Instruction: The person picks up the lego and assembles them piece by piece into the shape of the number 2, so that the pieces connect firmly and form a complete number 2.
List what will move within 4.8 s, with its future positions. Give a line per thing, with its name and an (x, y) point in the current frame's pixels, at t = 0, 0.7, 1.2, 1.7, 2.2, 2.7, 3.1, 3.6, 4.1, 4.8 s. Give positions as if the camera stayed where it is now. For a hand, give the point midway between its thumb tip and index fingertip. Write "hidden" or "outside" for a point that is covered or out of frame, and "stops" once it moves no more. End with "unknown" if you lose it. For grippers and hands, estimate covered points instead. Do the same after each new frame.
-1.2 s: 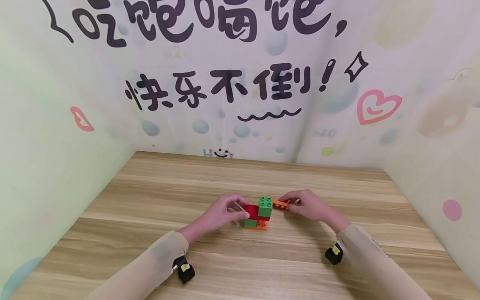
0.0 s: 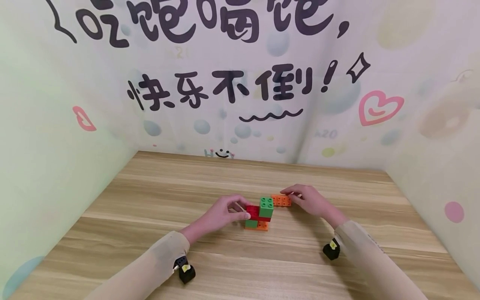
flat orange lego plate: (281, 201) (281, 201) (282, 201) (283, 202) (283, 201) (280, 193) (276, 190) (271, 187) (265, 191) (262, 195)
right hand: (284, 194) (279, 204) (281, 204) (283, 202) (282, 201) (280, 195) (276, 191) (272, 188) (267, 192) (263, 197)

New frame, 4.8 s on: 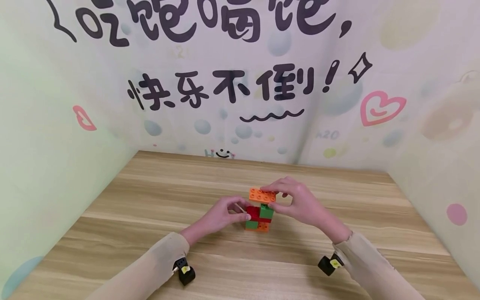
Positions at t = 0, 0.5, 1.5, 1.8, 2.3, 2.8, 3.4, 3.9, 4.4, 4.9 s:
right hand: (263, 198) (262, 201) (265, 201) (267, 201) (268, 203) (268, 204) (268, 204) (268, 204) (270, 203) (271, 206)

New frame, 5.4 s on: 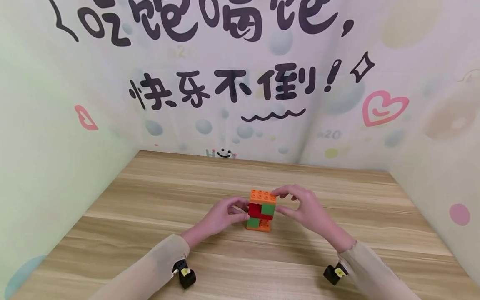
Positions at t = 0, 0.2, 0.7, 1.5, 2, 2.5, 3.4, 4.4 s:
flat orange lego plate: (263, 197) (263, 191) (264, 185) (262, 182) (262, 181) (261, 183) (261, 190) hidden
green, red and orange lego stack: (261, 215) (261, 211) (261, 206) (260, 203) (260, 202) (260, 203) (260, 207) (261, 209)
right hand: (272, 202) (272, 199) (271, 194) (269, 194) (269, 193) (269, 195) (269, 200) unknown

